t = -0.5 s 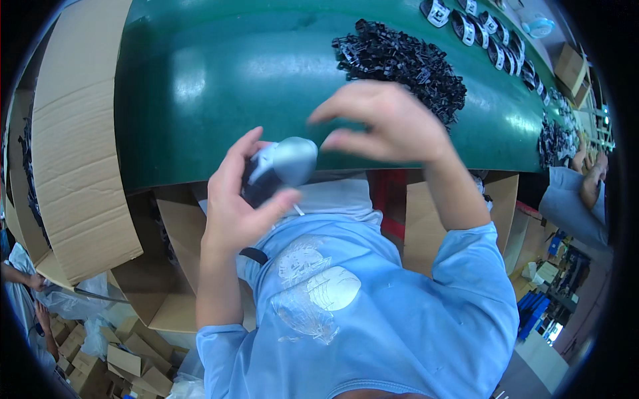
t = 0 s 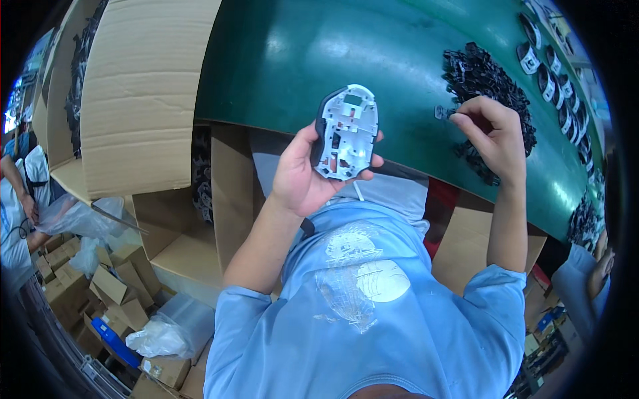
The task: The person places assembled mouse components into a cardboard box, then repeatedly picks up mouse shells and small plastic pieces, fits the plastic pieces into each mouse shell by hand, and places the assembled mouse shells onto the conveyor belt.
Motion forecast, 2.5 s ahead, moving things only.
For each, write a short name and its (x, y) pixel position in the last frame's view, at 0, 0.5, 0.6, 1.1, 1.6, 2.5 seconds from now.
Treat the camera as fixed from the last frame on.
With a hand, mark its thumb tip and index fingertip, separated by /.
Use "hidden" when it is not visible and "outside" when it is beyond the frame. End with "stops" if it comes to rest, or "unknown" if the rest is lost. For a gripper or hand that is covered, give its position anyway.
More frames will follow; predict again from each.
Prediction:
white and black mouse shell: (345, 133) (319, 135) (316, 139) (318, 137) (308, 149) (298, 162)
small black plastic piece: (443, 114) (324, 142) (316, 146) (315, 139) (307, 153) (299, 164)
left hand: (313, 119)/(361, 109) (303, 162)/(310, 100) (303, 170)/(304, 104) (249, 167)/(316, 103) (238, 186)/(295, 103) (266, 195)/(293, 110)
right hand: (456, 123)/(459, 117) (342, 147)/(350, 139) (338, 153)/(348, 145) (366, 146)/(356, 106) (344, 183)/(336, 157) (333, 175)/(337, 166)

